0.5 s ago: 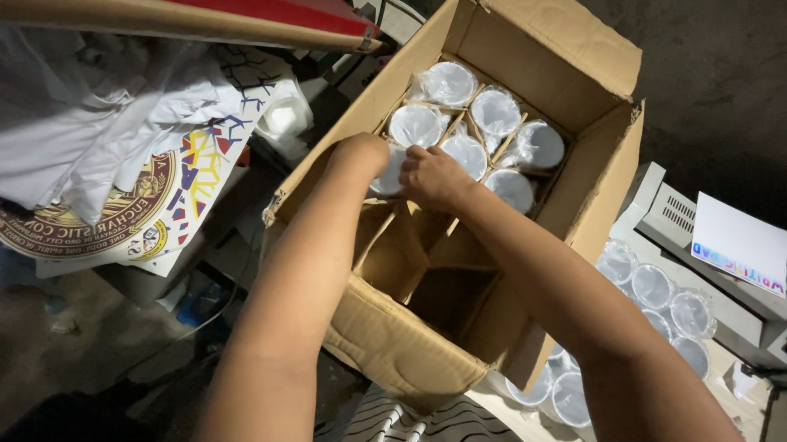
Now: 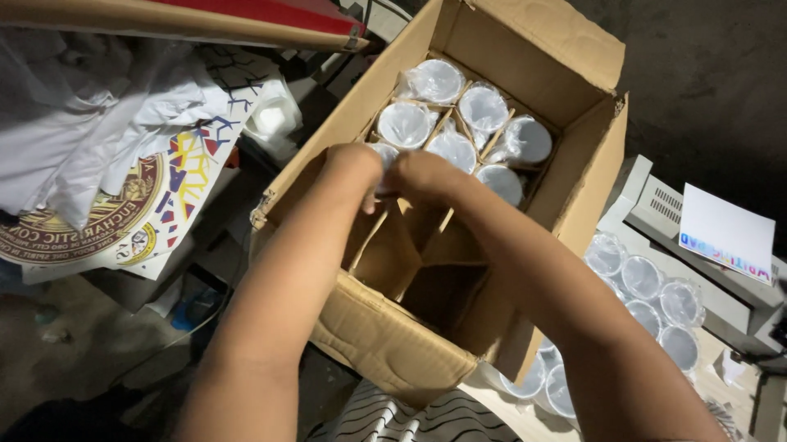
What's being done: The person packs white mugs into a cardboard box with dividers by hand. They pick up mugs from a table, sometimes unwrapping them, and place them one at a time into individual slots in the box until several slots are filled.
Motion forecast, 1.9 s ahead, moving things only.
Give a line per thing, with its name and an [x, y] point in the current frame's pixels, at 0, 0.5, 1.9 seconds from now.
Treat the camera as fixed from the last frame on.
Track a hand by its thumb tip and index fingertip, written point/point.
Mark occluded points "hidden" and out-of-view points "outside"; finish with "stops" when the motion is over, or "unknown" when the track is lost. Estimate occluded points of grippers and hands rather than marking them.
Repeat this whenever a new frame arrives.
white mug in plastic wrap: [382, 168] [367, 176] outside
white mug in plastic wrap: [403, 124] [392, 125] outside
crumpled grey-white wrapping: hidden [699, 424] [726, 424]
left hand: [351, 178]/[347, 169] [325, 165]/[317, 146] outside/[690, 405]
right hand: [385, 192]/[394, 188] [390, 150]/[390, 140] [672, 427]/[698, 401]

